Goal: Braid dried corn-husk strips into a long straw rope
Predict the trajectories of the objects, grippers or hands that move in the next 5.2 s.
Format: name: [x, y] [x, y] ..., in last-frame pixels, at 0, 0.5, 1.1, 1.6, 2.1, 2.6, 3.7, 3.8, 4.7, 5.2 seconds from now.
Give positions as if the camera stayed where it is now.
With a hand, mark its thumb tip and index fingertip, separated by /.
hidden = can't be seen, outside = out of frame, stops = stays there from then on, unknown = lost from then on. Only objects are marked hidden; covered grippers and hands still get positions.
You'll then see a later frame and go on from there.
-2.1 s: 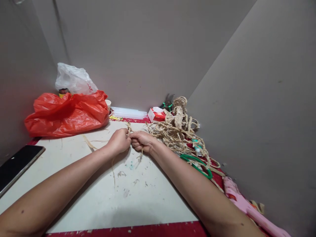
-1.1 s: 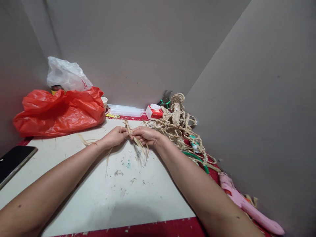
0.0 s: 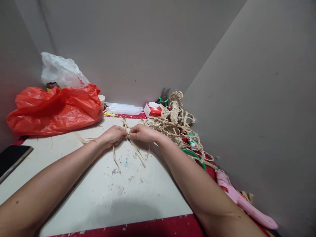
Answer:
short thin corn-husk strip: [83, 140] [83, 140] [83, 140] [83, 140] [83, 140] [83, 140] [102, 135] [102, 136] [121, 134] [113, 144]
left hand: [128, 134]/[125, 137] [128, 134]/[124, 136] [129, 133]/[125, 135] [129, 136]/[128, 140] [127, 141]/[129, 143] [126, 122]/[121, 129] [98, 138]/[98, 140] [99, 138]/[99, 141] [124, 134]/[119, 138] [124, 136]/[119, 133]
right hand: [129, 137]/[133, 141] [127, 138]/[128, 143] [130, 122]/[133, 130] [126, 133]/[132, 139] [125, 136]/[131, 138] [127, 135]/[128, 136] stops

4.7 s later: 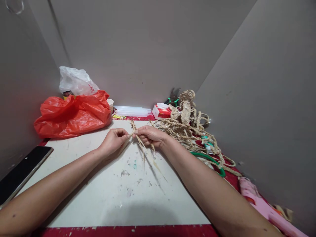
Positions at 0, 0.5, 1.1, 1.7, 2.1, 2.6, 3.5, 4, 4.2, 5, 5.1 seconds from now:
short thin corn-husk strip: [129, 136] [122, 145] hidden hidden hidden hidden hidden hidden hidden hidden hidden
right hand: [135, 134]/[135, 137] [135, 135]/[135, 137] [134, 136]/[134, 138] [132, 137]/[134, 141] [131, 137]/[134, 140] [131, 137]/[134, 142] [138, 142]/[138, 147] [134, 138]/[139, 145] [135, 127]/[138, 133] [131, 137]/[133, 139] [130, 137]/[136, 140]

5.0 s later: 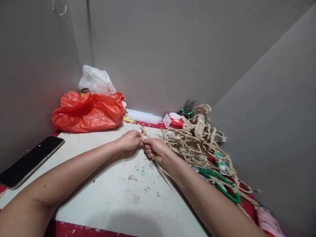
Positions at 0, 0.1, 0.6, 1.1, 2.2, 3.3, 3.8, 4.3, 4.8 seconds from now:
red plastic bag: [89, 113] [89, 113] [89, 113] [89, 113] [89, 113] [89, 113] [89, 113] [94, 115] [91, 127]
left hand: [140, 142]/[140, 146] [140, 142]/[140, 146] [145, 147]/[143, 147] [143, 142]/[142, 147] [146, 145]/[139, 145] [140, 144]/[138, 148] [151, 158]/[146, 162] [99, 111]/[101, 109] [106, 153]/[106, 153]
right hand: [141, 141]/[144, 144] [141, 142]/[147, 145] [142, 142]/[150, 143] [145, 144]/[146, 147] [145, 156]/[149, 163] [142, 142]/[146, 146] unknown

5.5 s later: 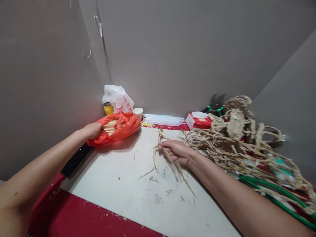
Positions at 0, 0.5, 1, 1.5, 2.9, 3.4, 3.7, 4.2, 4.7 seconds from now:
wide dried corn husk: hidden hidden hidden hidden [82, 141] [127, 166] [131, 157] stops
pale wide dried corn husk: hidden hidden hidden hidden [81, 143] [125, 164] [129, 155] stops

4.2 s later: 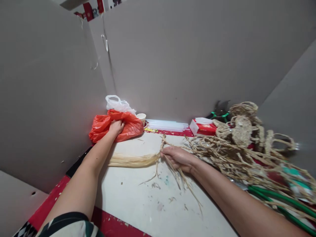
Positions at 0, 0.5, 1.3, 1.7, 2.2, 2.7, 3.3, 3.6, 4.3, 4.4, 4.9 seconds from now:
red plastic bag: [118, 128] [117, 129] [117, 130] [121, 130] [128, 132] stops
wide dried corn husk: [133, 161] [133, 161] [133, 161] [133, 161] [140, 161] [121, 153] [120, 151] [120, 148] [119, 139] [125, 144] [142, 163]
pale wide dried corn husk: [132, 159] [132, 159] [132, 159] [132, 159] [139, 160] [119, 154] [118, 151] [115, 148] [115, 147] [116, 158] [117, 146]
left hand: [124, 122]/[124, 121] [122, 123]/[120, 122] [105, 120]/[95, 114] unknown

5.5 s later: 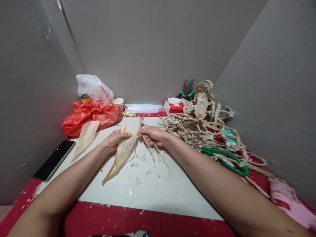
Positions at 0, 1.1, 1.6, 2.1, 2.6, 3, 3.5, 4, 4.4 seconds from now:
wide dried corn husk: [123, 152] [127, 152] [128, 153] [81, 128] [85, 148] stops
long thin corn-husk strip: hidden hidden hidden [121, 144] [146, 161] [151, 161] [151, 161] [172, 160] [168, 133]
left hand: [132, 137]/[134, 133] [137, 134]/[135, 133] [138, 135]/[136, 134] [89, 103]/[86, 101] [121, 129]/[120, 124] [142, 132]/[140, 134] [145, 132]/[140, 135] [141, 131]/[136, 132] [140, 131]/[136, 133]
right hand: [138, 134]/[140, 135] [134, 130]/[140, 135] [136, 134]/[140, 136] [137, 135]/[140, 137] [139, 133]/[145, 135] [141, 133]/[146, 136] [141, 139]/[148, 138] [159, 138]/[160, 139] [171, 108]/[173, 112]

